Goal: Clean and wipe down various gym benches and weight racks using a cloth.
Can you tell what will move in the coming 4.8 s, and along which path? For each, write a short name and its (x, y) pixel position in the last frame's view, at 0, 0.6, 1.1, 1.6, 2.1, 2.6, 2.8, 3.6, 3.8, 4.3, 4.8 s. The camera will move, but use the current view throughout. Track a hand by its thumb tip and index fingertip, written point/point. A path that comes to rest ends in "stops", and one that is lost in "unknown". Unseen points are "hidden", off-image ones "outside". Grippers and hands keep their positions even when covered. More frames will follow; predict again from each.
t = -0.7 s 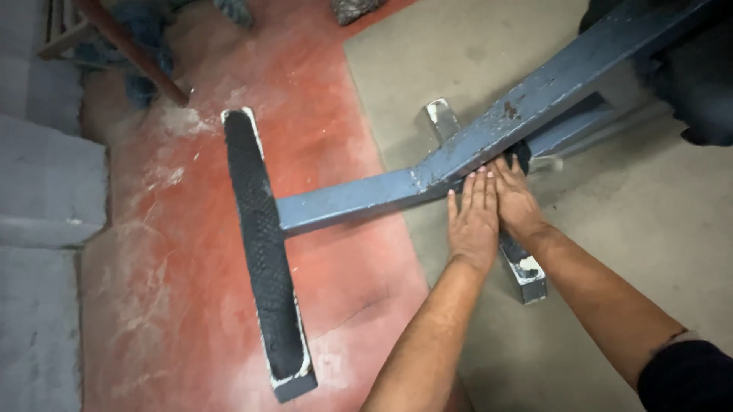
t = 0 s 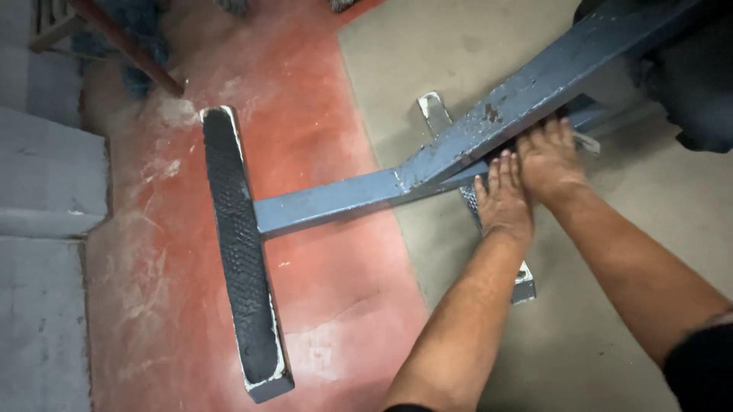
dark cleaning cloth: (536, 137) (512, 154) (544, 156) (576, 139) (571, 146) (567, 153) (570, 152) (582, 147) (659, 118) (632, 69) (610, 84)
left hand: (516, 195)/(511, 152) (496, 189)/(486, 163) (542, 194)/(537, 164) (578, 187)/(569, 151) (576, 186)/(560, 160) (573, 188)/(563, 154) (586, 219)/(575, 164) (595, 195)/(610, 154) (644, 191)/(659, 150) (597, 159)/(611, 105) (577, 145)/(577, 98)
right hand: (520, 156)/(527, 129) (499, 170)/(488, 156) (565, 158)/(547, 128) (581, 150)/(581, 117) (570, 163)/(553, 162) (573, 171)/(566, 147) (582, 158)/(577, 134) (608, 173)/(615, 149) (657, 131)/(701, 90) (559, 126)/(585, 94) (568, 118)/(575, 105)

